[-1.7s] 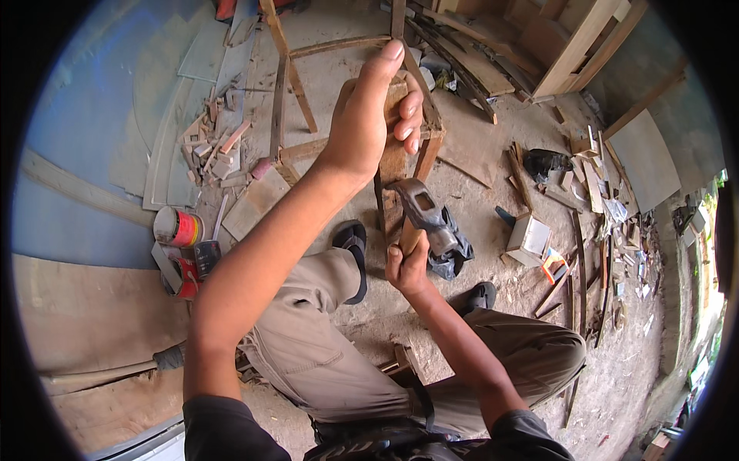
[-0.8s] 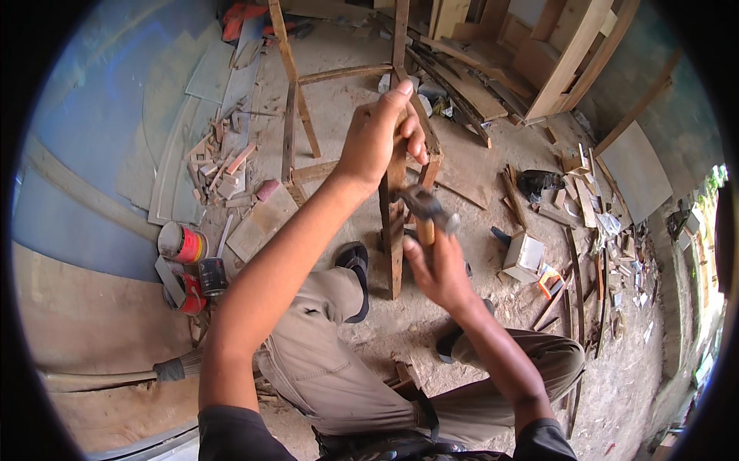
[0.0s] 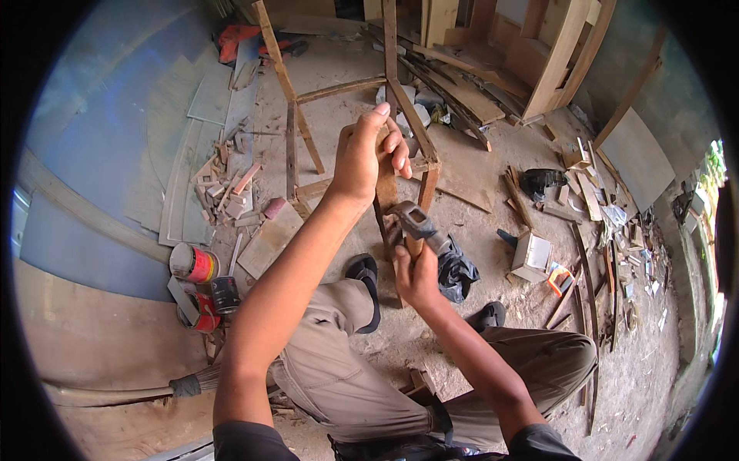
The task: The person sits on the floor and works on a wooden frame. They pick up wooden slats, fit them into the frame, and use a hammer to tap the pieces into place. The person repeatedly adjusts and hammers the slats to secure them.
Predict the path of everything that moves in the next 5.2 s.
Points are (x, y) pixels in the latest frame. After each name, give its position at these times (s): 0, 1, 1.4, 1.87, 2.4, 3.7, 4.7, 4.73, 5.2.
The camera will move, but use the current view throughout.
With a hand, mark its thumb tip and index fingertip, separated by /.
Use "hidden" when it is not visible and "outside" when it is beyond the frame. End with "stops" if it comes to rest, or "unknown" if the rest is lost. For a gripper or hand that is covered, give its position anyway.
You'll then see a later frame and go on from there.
claw hammer with wooden handle: (415, 240) (425, 252) (408, 228) (419, 217) (413, 252) (462, 239) (497, 263) (514, 264) (463, 267)
long wooden slat: (387, 190) (399, 206) (378, 190) (386, 203) (397, 198) (392, 214) (374, 207) (371, 208) (364, 207)
left hand: (384, 103)/(388, 145) (403, 121)/(395, 159) (374, 108)/(372, 141) (384, 112)/(380, 146) (396, 122)/(389, 155) (380, 94)/(380, 147) (361, 92)/(358, 140) (359, 92)/(357, 141) (346, 100)/(342, 144)
right hand: (400, 248)/(408, 224) (410, 252)/(424, 218) (399, 237)/(405, 216) (415, 238)/(428, 215) (387, 253)/(393, 238) (456, 249)/(456, 232) (479, 292)/(476, 271) (492, 292)/(488, 266) (450, 287)/(454, 279)

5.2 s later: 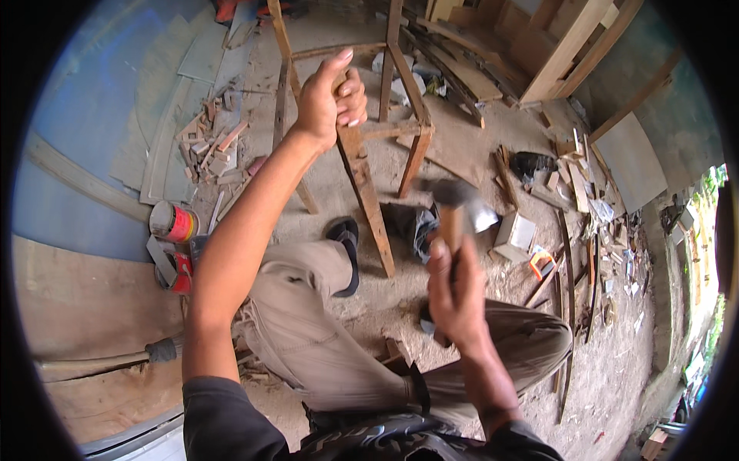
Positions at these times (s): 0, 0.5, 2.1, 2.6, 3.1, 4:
claw hammer with wooden handle: (451, 230) (433, 245) (468, 228) (497, 252) (391, 259) (428, 226)
long wooden slat: (354, 159) (359, 171) (364, 150) (355, 153) (351, 141) (331, 135)
left hand: (347, 50)/(338, 94) (351, 59)/(340, 103) (374, 44)/(353, 85) (362, 42)/(344, 83) (355, 37)/(340, 76) (322, 36)/(307, 70)
right hand: (437, 249)/(441, 242) (426, 254)/(428, 252) (469, 246)/(440, 231) (497, 278)/(452, 239) (391, 270)/(382, 271) (418, 259)/(384, 266)

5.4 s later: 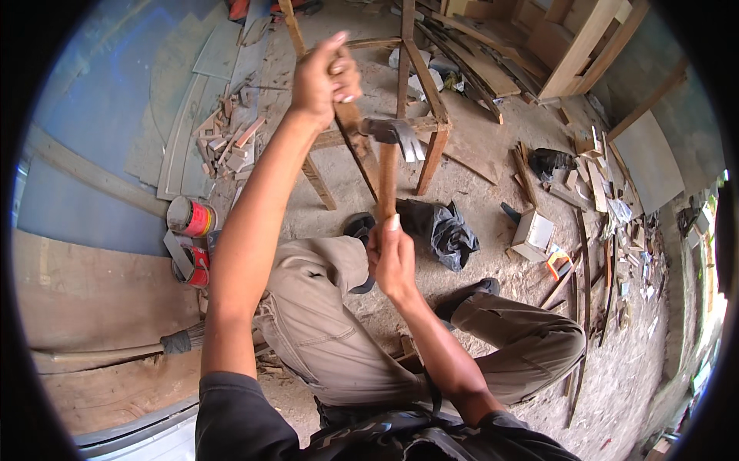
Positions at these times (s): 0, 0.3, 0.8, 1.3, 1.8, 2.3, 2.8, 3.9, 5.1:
claw hammer with wooden handle: (388, 184) (508, 255) (481, 220) (455, 208) (531, 193) (578, 234) (464, 228) (456, 222) (550, 227)
long wooden slat: (353, 133) (350, 137) (346, 137) (450, 184) (504, 166) (509, 203) (462, 181) (447, 173) (454, 174)
black plastic bag: (446, 233) (446, 233) (446, 233) (446, 233) (446, 233) (446, 233) (446, 233) (470, 220) (512, 193)
left hand: (342, 33)/(330, 71) (328, 36)/(318, 72) (322, 43)/(312, 78) (449, 98)/(449, 131) (487, 103)/(485, 105) (484, 230)/(466, 233) (442, 218)/(425, 221) stops
right hand: (400, 225)/(377, 247) (458, 270)/(415, 255) (430, 224)/(413, 239) (423, 225)/(430, 202) (503, 190)/(500, 181) (559, 221)/(550, 220) (455, 246)/(460, 248) (453, 244)/(473, 224) (549, 241)/(550, 242)

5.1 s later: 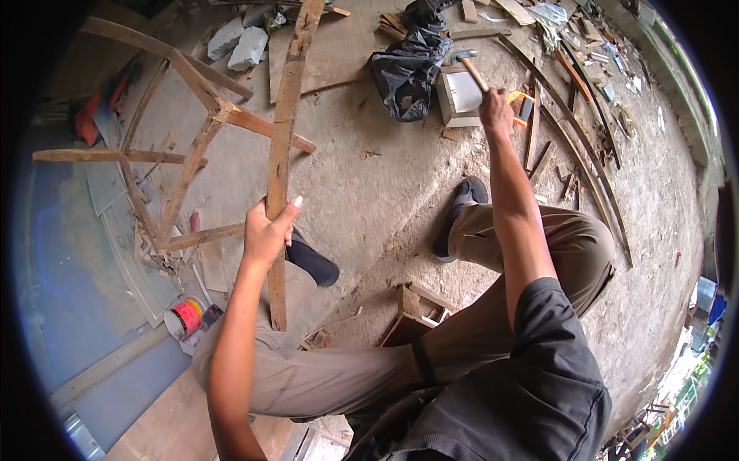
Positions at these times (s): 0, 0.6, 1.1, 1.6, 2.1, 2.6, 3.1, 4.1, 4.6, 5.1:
claw hammer with wooden handle: (477, 78) (480, 88) (402, 156) (452, 171) (454, 162) (401, 181) (377, 193) (380, 194) (373, 166) (373, 195)
long wooden slat: (283, 138) (281, 140) (291, 140) (335, 190) (351, 203) (330, 218) (341, 223) (351, 220) stops
small wooden box with white panel: (462, 96) (455, 102) (377, 180) (362, 198) stops
left hand: (301, 199)/(291, 212) (297, 198)/(288, 210) (303, 185)/(293, 176) (310, 231)/(303, 213) (335, 239)/(325, 220) (320, 236)/(313, 230) (344, 237)/(318, 231) (356, 237)/(337, 243) stops
right hand: (486, 95)/(488, 94) (470, 104)/(474, 106) (402, 173)/(409, 175) (440, 180)/(445, 188) (440, 183)/(446, 185) (401, 213)/(412, 202) (380, 219)/(389, 211) (383, 217)/(397, 219) (378, 186)/(388, 197) (381, 219)/(394, 222)

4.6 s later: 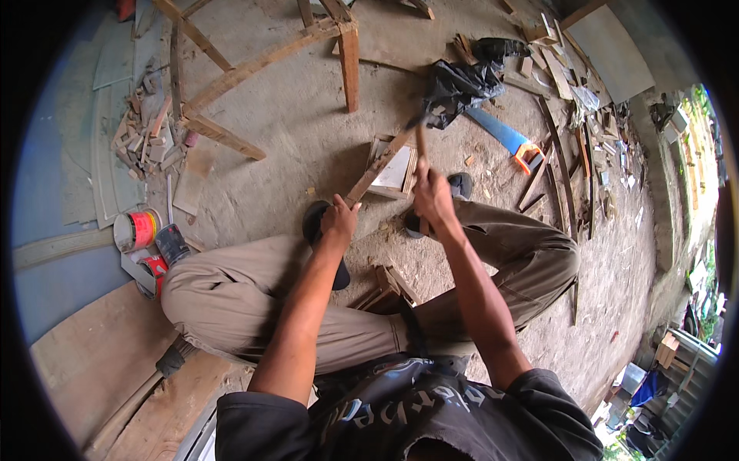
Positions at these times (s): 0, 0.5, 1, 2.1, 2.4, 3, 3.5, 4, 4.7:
claw hammer with wooden handle: (421, 144) (403, 169) (427, 149) (404, 182) (416, 163) (407, 178) (404, 174) (420, 168) (411, 165)
right hand: (421, 162)/(419, 177) (403, 192)/(411, 201) (430, 172)/(421, 184) (412, 204)/(413, 221) (413, 197)/(411, 208) (417, 198)/(419, 212) (413, 193)/(417, 218) (426, 192)/(426, 216) (416, 191)/(417, 206)

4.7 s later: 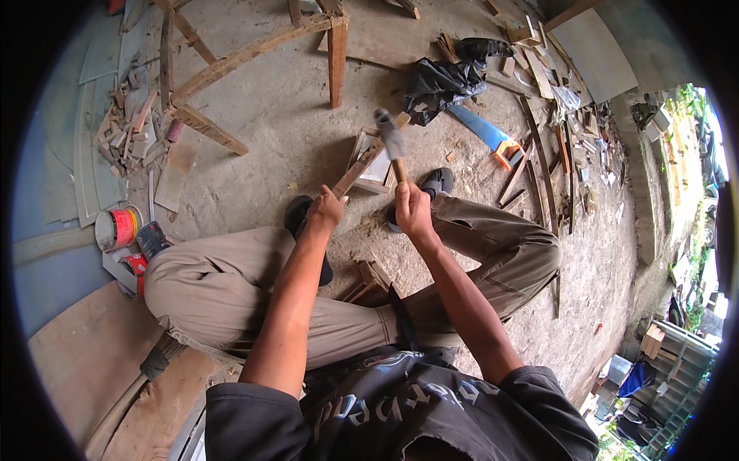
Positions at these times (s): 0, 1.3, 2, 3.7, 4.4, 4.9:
claw hammer with wooden handle: (396, 158) (420, 168) (385, 178) (440, 103) (394, 109) (409, 113)
long wooden slat: (349, 179) (357, 177) (354, 177) (346, 148) (348, 105) (355, 108)
left hand: (346, 198)/(327, 192) (353, 196)/(329, 186) (349, 197)/(325, 186) (335, 173)/(325, 200) (345, 140)/(330, 165) (355, 150)/(332, 174)
right hand: (401, 183)/(402, 199) (420, 190)/(431, 205) (396, 199)/(414, 207) (440, 135)/(436, 151) (375, 142)/(383, 149) (389, 157)/(400, 155)

